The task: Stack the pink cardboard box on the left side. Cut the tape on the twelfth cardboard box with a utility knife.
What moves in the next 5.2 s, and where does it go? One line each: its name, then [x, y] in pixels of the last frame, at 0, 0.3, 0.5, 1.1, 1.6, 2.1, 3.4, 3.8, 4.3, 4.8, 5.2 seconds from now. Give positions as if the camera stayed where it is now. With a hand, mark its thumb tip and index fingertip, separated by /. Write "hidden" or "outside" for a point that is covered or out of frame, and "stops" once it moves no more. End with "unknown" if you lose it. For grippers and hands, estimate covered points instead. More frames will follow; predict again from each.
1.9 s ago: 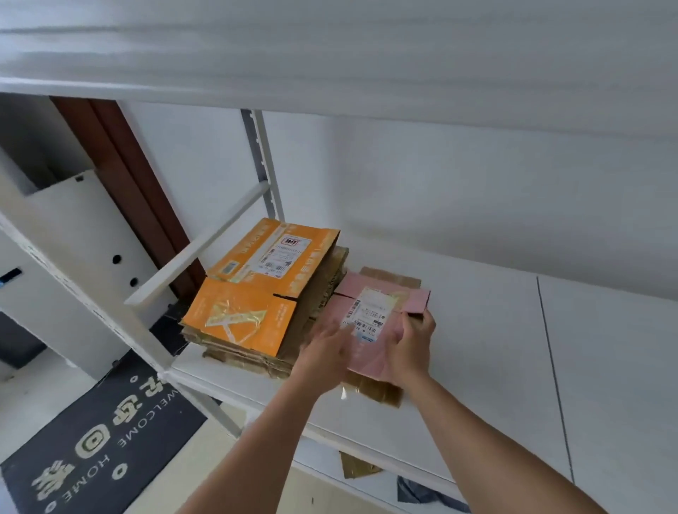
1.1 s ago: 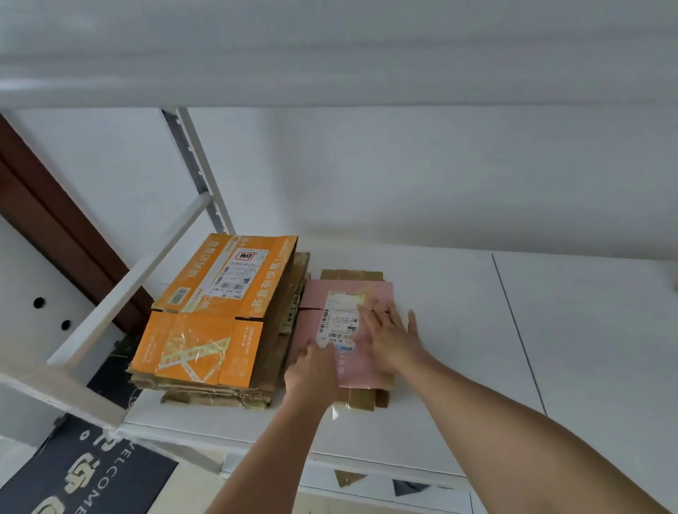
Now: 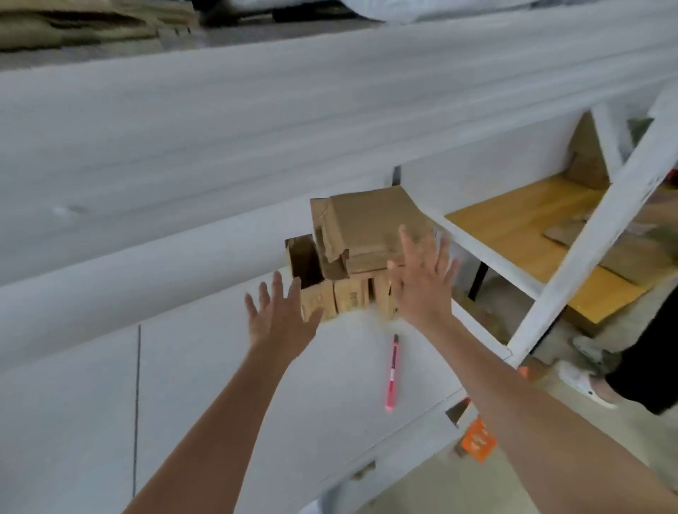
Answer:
taped brown cardboard box with shipping label: [373, 228] [380, 226] [379, 226] [260, 284] [191, 383] [236, 380] [289, 400] [285, 403] stops
pink utility knife: [392, 374] [392, 374] [392, 374] [392, 374] [392, 374] [392, 374] [269, 332] [265, 338] [263, 348] [281, 361] [309, 373]
left hand: [320, 305]/[296, 274] [346, 263]/[316, 247] [346, 245]/[346, 265] [206, 310]/[217, 314] [157, 373]/[156, 383] [214, 346]/[194, 326] [248, 386]/[215, 366] stops
right hand: [393, 261]/[405, 229] [420, 234]/[431, 231] [413, 228]/[415, 238] [285, 257]/[302, 245] [203, 418]/[202, 382] [260, 371]/[254, 352] [244, 331]/[246, 334] [245, 338]/[250, 342] [245, 346]/[247, 347] [257, 362]/[262, 361] [279, 381]/[292, 385]

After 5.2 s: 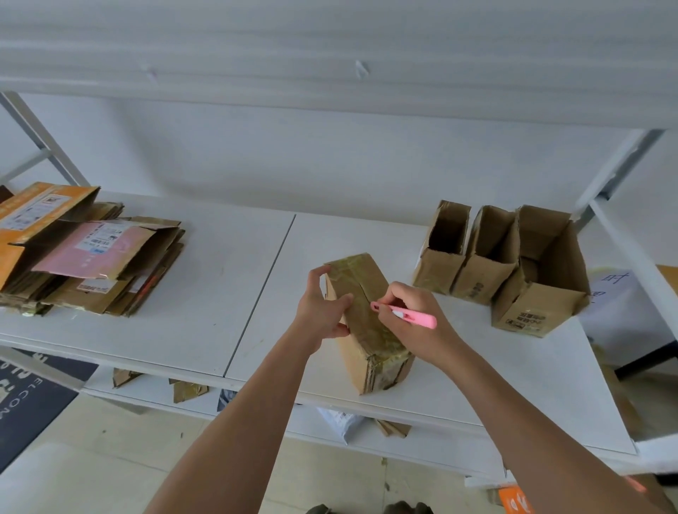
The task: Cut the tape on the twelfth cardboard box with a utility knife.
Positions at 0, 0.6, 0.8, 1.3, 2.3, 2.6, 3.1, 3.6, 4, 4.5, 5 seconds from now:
taped brown cardboard box with shipping label: [368, 323] [374, 321] [373, 321] [375, 321] [358, 298] stops
pink utility knife: [405, 314] [445, 385] [457, 388] [464, 383] [470, 326] [460, 322] [453, 320] [448, 338] [458, 350] [451, 331] [455, 348]
left hand: [349, 296]/[333, 269] [354, 294]/[340, 266] [353, 293]/[339, 264] [360, 291]/[344, 255] [350, 281]/[357, 256] [372, 293]/[357, 257] [382, 302]/[358, 255] stops
right hand: [376, 306]/[384, 315] [411, 357]/[421, 370] [419, 364]/[427, 379] [442, 343]/[436, 349] [452, 302]/[440, 304] [439, 300]/[433, 305] [437, 299]/[432, 304] [431, 314]/[426, 323] [436, 324]/[432, 334] [433, 310]/[430, 319] [436, 319]/[432, 333]

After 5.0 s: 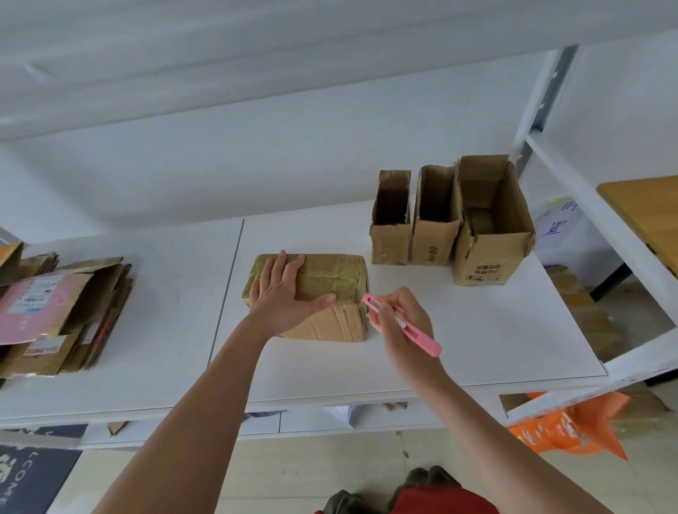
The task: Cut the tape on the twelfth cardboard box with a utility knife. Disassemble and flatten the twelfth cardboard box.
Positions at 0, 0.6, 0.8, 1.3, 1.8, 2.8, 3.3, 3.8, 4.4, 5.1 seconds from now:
taped brown cardboard box with shipping label: [308, 296] [306, 301] [295, 310] [298, 306] [294, 301] [296, 297] [298, 301] [299, 301] [301, 298] [302, 304]
pink utility knife: [402, 324] [400, 321] [381, 321] [384, 283] [382, 304] [376, 311] [377, 326] [370, 336] [434, 331] [447, 317]
left hand: [334, 295]/[301, 253] [309, 271]/[272, 273] [285, 267]/[246, 257] [301, 275]/[272, 278] [318, 306]/[296, 253] [323, 298]/[294, 250] [320, 305]/[296, 253] [320, 306]/[298, 252] [321, 296]/[300, 252] [316, 295]/[300, 261]
right hand: [380, 300]/[382, 314] [382, 294]/[383, 308] [364, 297]/[363, 306] [371, 262]/[366, 268] [364, 281]/[363, 289] [357, 292]/[360, 304] [356, 307]/[363, 322] [356, 312]/[359, 326] [424, 313]/[426, 313] [332, 268]/[323, 254]

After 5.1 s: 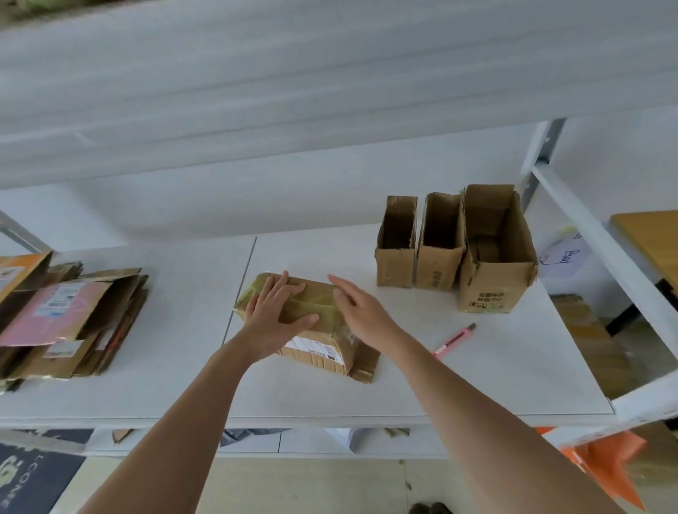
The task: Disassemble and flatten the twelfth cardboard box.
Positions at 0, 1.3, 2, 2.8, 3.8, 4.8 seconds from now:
taped brown cardboard box with shipping label: [304, 323] [267, 339] [272, 338] [280, 337] [286, 336] [288, 359]
left hand: [318, 315]/[305, 281] [254, 327]/[247, 313] [253, 328]/[246, 308] [255, 323]/[247, 306] [258, 302]/[267, 305] [267, 338]/[279, 303]
right hand: [334, 289]/[326, 275] [250, 318]/[275, 294] [261, 310]/[275, 298] [293, 309]/[301, 286] [307, 314]/[305, 296] [312, 311]/[325, 277]

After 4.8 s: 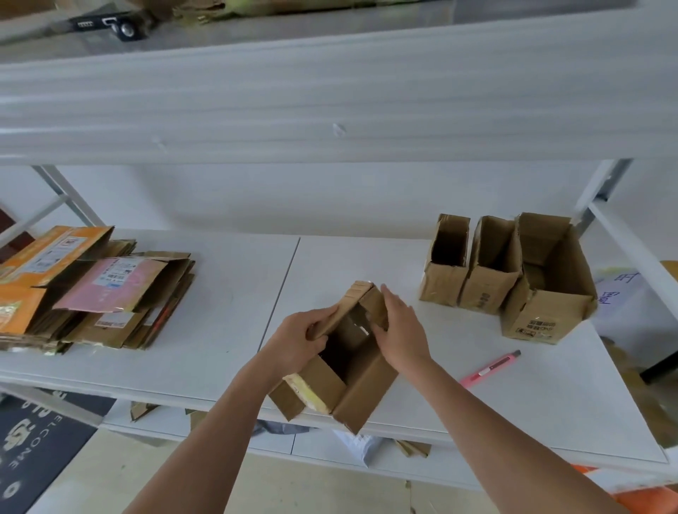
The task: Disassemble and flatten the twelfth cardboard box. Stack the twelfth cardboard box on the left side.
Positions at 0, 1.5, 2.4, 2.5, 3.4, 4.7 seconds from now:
taped brown cardboard box with shipping label: [339, 358] [306, 364] [331, 362] [331, 370] [315, 376] [294, 333]
left hand: [322, 335]/[336, 303] [288, 391]/[286, 379] [311, 393]/[311, 387] [277, 381]/[279, 375] [304, 370]/[294, 343] [335, 345]/[329, 319]
right hand: [367, 315]/[380, 284] [367, 367]/[357, 372] [327, 377]/[345, 342] [331, 388]/[344, 349] [324, 381]/[322, 352] [386, 321]/[383, 285]

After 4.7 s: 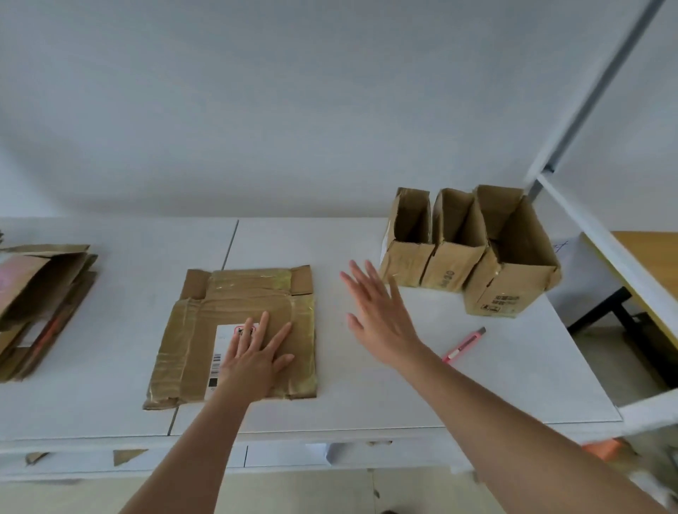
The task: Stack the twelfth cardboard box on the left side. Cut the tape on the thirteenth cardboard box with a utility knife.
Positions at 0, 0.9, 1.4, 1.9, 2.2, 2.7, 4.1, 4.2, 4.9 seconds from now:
taped brown cardboard box with shipping label: [238, 337] [238, 307] stops
pink utility knife: [463, 346] [463, 346] [456, 353] [417, 322] [408, 292] [385, 302] [386, 334] [386, 341] [410, 377]
small narrow brown cardboard box: [407, 237] [355, 293] [376, 335] [355, 342] [364, 346] stops
left hand: [292, 345]/[282, 314] [318, 266]/[318, 257] [381, 323]/[349, 279] [352, 344]/[321, 293] [362, 345]/[332, 297] [351, 322]/[333, 294] [351, 322]/[330, 294] [350, 323]/[330, 294] [353, 326]/[336, 293]
right hand: [350, 311]/[344, 269] [391, 308]/[388, 303] [451, 349]/[447, 339] [433, 322]/[437, 320] [392, 280]/[392, 280] [367, 293]/[372, 292] [365, 323]/[375, 328] [367, 330]/[377, 335] [388, 357]/[405, 370]

